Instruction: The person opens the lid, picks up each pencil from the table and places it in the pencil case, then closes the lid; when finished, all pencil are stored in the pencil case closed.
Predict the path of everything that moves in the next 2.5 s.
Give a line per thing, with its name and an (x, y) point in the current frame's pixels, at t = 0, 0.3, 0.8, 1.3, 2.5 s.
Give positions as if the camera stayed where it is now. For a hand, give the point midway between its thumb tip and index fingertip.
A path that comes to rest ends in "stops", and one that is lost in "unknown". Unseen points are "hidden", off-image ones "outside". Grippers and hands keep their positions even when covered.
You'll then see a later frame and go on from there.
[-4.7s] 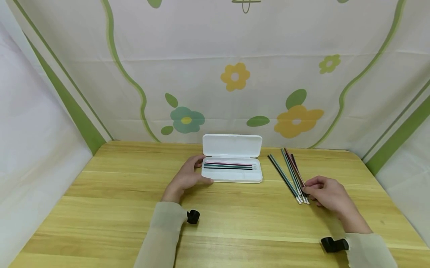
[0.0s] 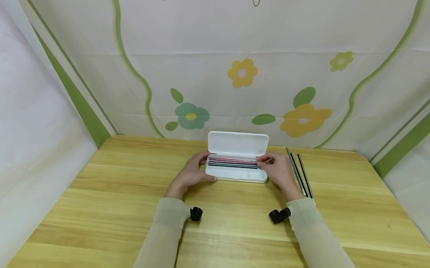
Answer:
right hand: (259, 163) (259, 163) (259, 162) (265, 159) (312, 177)

